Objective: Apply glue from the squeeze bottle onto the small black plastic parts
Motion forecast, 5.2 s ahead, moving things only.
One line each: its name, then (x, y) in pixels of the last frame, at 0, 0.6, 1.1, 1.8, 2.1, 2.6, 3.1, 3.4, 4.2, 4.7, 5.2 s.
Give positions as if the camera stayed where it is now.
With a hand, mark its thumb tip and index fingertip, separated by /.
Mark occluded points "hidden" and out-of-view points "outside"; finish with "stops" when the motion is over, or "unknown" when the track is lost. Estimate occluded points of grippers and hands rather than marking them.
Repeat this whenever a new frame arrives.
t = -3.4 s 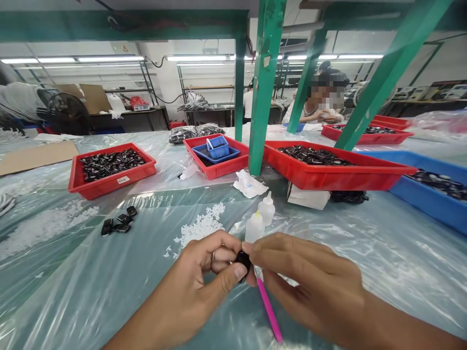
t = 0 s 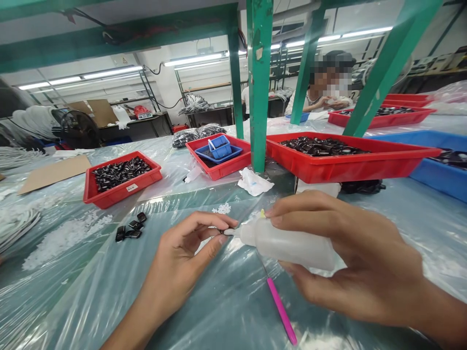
squeeze bottle with clear nozzle: (286, 244) (292, 245) (296, 246) (297, 247) (299, 246) (301, 248) (302, 248) (303, 249) (303, 251) (305, 251) (312, 202)
right hand: (282, 249)/(271, 227) (292, 248)/(279, 233) (296, 252)/(280, 237) (299, 249)/(281, 233) (300, 253)/(282, 236) (300, 253)/(284, 236) (303, 250)/(283, 236) (300, 250)/(284, 236) (304, 255)/(287, 239) (302, 255)/(286, 236) (299, 213)/(304, 186)

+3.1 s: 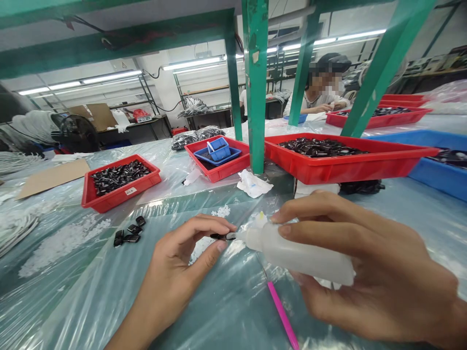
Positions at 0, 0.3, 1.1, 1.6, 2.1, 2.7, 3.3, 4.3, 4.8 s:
small black plastic part: (223, 236) (222, 236) (223, 236) (223, 236) (224, 235) (218, 233) (220, 234) (216, 230) (219, 234)
squeeze bottle with clear nozzle: (299, 253) (300, 253) (301, 255) (303, 256) (308, 205) (293, 231) (297, 252) (281, 217) (287, 215)
left hand: (224, 236)/(231, 234) (223, 235)/(231, 234) (222, 236)/(231, 236) (223, 235)/(230, 236) (220, 233)/(224, 235) (217, 232)/(221, 232) (218, 234)/(224, 235) (215, 233)/(212, 230) unknown
right hand: (302, 253)/(281, 239) (299, 253)/(282, 239) (304, 258)/(285, 243) (301, 258)/(283, 239) (297, 215)/(302, 189) (292, 244)/(284, 220) (288, 254)/(275, 235) (288, 227)/(288, 216) (335, 279)/(325, 284)

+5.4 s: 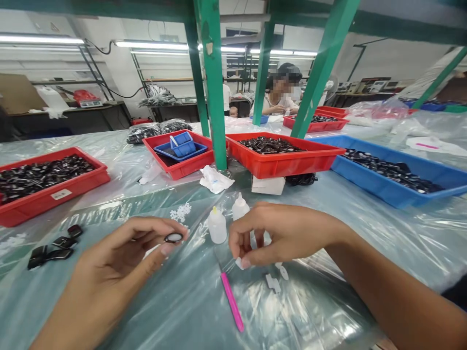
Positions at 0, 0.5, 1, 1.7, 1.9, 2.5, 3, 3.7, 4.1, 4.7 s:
small black plastic part: (173, 237) (192, 268) (194, 261) (191, 253) (190, 254) (186, 255) (102, 225) (119, 234) (124, 238) (123, 253)
small white oval insert: (240, 262) (219, 263) (201, 261) (200, 251) (200, 250) (199, 253) hidden hidden hidden hidden
left hand: (176, 239)/(173, 237) (190, 266)/(198, 266) (194, 261)/(200, 262) (192, 256)/(198, 254) (191, 256)/(197, 254) (181, 255)/(192, 251) (126, 214)/(119, 219) (119, 216)/(134, 219) (127, 226)/(136, 226) (131, 250)/(128, 240)
right hand: (246, 269)/(242, 264) (219, 270)/(216, 262) (196, 272)/(199, 265) (195, 259)/(210, 254) (194, 256)/(212, 252) (192, 266)/(214, 259) (196, 266)/(192, 273) (188, 243)/(181, 252) (142, 255)/(151, 255) (111, 262)/(143, 263)

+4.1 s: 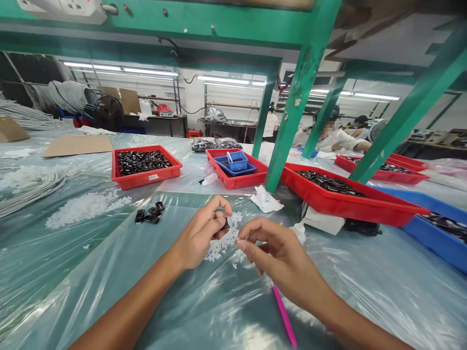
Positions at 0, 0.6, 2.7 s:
small black plastic part: (222, 224) (228, 234) (226, 244)
left hand: (227, 216)/(228, 219) (232, 234)/(233, 227) (233, 237)/(227, 241)
right hand: (237, 240)/(238, 243) (245, 235)/(247, 246) (268, 254)/(239, 256)

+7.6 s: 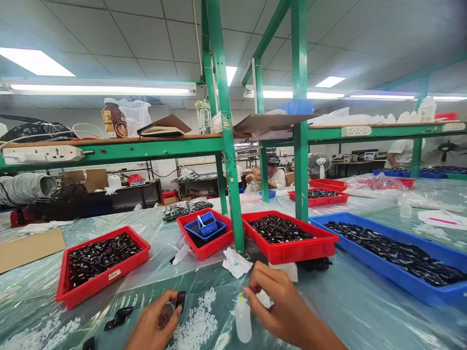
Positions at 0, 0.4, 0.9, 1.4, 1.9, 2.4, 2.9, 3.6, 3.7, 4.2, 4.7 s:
small black plastic part: (180, 300) (186, 307) (195, 316) (207, 328) (204, 330) (203, 329) (200, 318) (201, 320) (201, 322) (207, 327) (211, 334)
squeeze bottle with yellow nozzle: (243, 319) (243, 319) (243, 319) (243, 319) (243, 319) (242, 314) (231, 301) (247, 293) (247, 295) (247, 287) (243, 290)

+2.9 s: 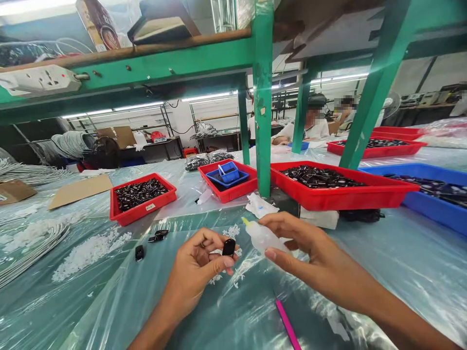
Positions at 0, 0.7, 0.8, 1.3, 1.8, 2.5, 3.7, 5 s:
small black plastic part: (228, 249) (230, 251) (230, 252) (237, 257) (241, 264) (240, 265) (243, 270) (251, 282)
squeeze bottle with yellow nozzle: (266, 239) (288, 233) (286, 236) (287, 228) (283, 230) (282, 228) (283, 230) (286, 234)
left hand: (237, 254)/(220, 252) (237, 256)/(221, 254) (238, 257)/(222, 254) (244, 262)/(228, 256) (249, 269)/(237, 260) (249, 271)/(237, 264) (252, 277)/(236, 276) (256, 292)/(238, 294)
right hand: (265, 245)/(258, 228) (277, 241)/(273, 229) (277, 242)/(273, 229) (278, 230)/(275, 207) (280, 229)/(270, 201) (279, 226)/(271, 200) (278, 224)/(271, 199) (279, 234)/(272, 201)

